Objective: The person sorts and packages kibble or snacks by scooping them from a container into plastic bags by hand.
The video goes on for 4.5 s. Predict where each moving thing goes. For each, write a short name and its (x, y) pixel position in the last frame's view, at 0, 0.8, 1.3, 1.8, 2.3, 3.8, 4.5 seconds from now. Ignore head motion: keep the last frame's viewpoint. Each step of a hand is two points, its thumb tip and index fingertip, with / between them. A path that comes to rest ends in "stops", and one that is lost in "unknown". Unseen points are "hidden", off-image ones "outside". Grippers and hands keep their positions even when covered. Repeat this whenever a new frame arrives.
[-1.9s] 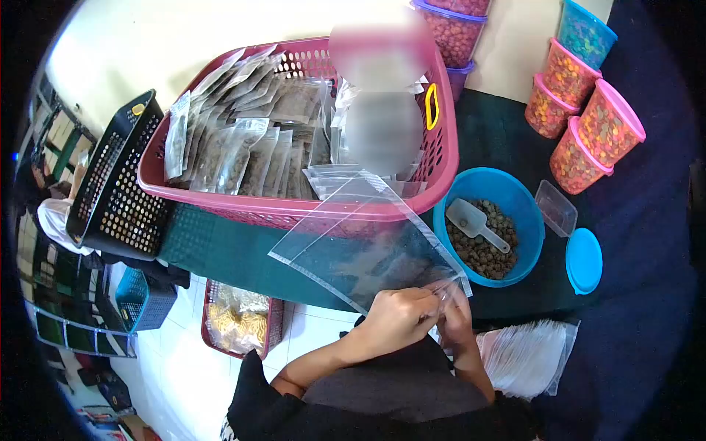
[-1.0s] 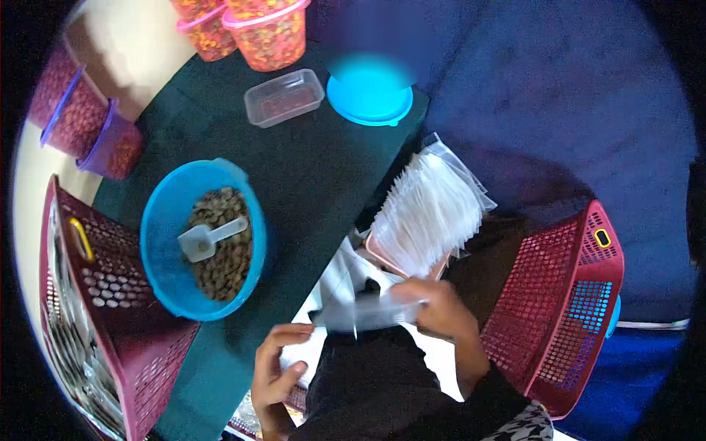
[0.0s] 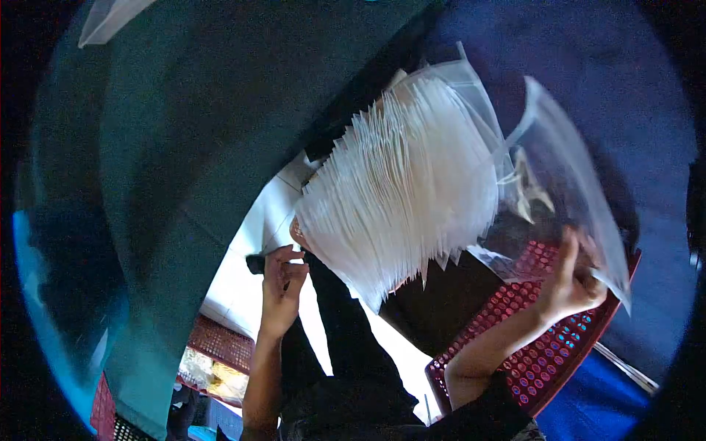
clear zip bag: (552, 193) (479, 214) (459, 183) (459, 183) (459, 183) hidden hidden
large fanned pile of plastic bags: (399, 182) (399, 182) (418, 172) (424, 169) (426, 171) (462, 130) (462, 130)
stack of clear zip bags: hidden hidden hidden (361, 212) (366, 216) (379, 232) (358, 242)
left hand: (303, 270)/(292, 249) (323, 262)/(313, 237) (424, 257)/(375, 213) (372, 233)/(382, 212) (356, 230)/(360, 220) (341, 241)/(311, 201) (298, 263)/(300, 234)
right hand: (571, 234)/(580, 232) (476, 208)/(485, 207) (503, 205)/(532, 191) (379, 246)/(395, 213) (364, 235)/(383, 208) (412, 220)/(413, 200) (430, 219)/(423, 209)

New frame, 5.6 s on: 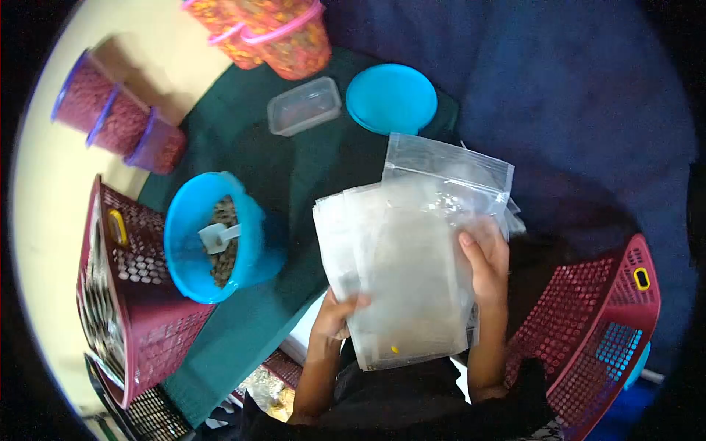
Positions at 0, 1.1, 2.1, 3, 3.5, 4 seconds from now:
stack of clear zip bags: (395, 276) (178, 306) (205, 256) (207, 275) (199, 276) (196, 280)
clear zip bag: (452, 204) (320, 156) (205, 142) stops
left hand: (366, 301)/(364, 270) (167, 332)/(167, 300) (199, 289)/(196, 263) (184, 313)/(182, 285) (183, 319)/(175, 289) (166, 321)/(164, 301)
right hand: (463, 233)/(467, 214) (355, 162)/(371, 157) (237, 245)/(231, 178) (274, 215)/(271, 210) (267, 208)/(266, 204) (295, 176)/(285, 165)

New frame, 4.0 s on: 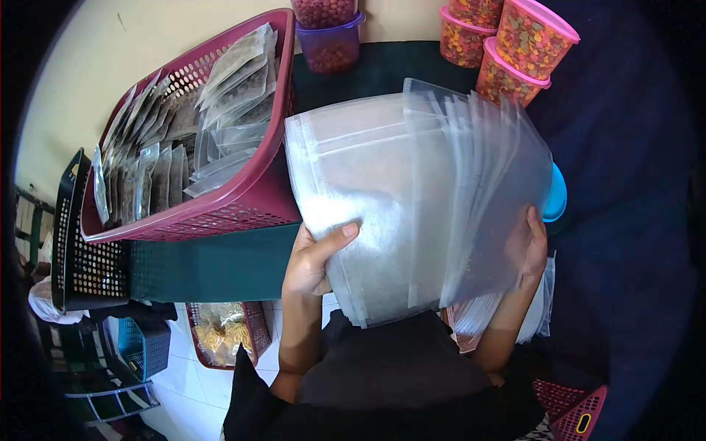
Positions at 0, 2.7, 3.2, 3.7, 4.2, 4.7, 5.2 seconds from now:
stack of clear zip bags: (397, 209) (404, 232) (411, 235) (384, 228) (396, 213) (404, 176) (424, 187)
loose bunch of clear zip bags: hidden hidden hidden hidden (454, 242) (526, 196) (401, 266)
left hand: (349, 227)/(349, 200) (411, 276)/(401, 222) (416, 280)/(408, 228) (400, 274)/(392, 242) (398, 266)/(392, 233) (401, 241)/(387, 199) (337, 230)/(328, 199)

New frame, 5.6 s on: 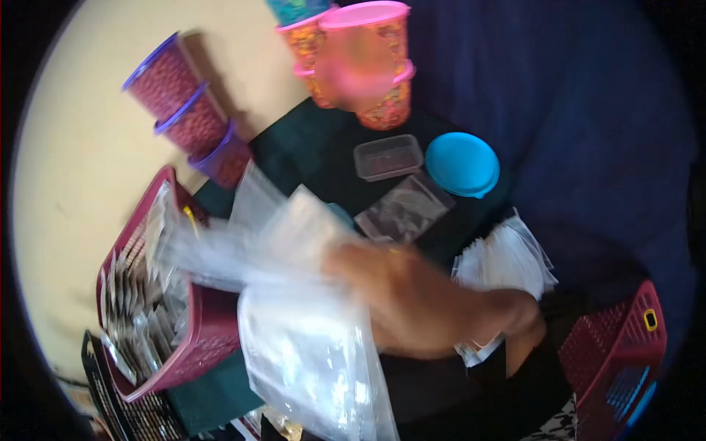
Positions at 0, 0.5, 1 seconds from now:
stack of clear zip bags: (309, 237) (335, 276) (328, 282)
loose bunch of clear zip bags: (287, 303) (405, 193) (460, 122)
left hand: (301, 308)/(292, 285) (322, 304)/(310, 281) (318, 312)/(305, 290)
right hand: (354, 302)/(348, 287) (435, 173)/(425, 167) (486, 136)/(476, 131)

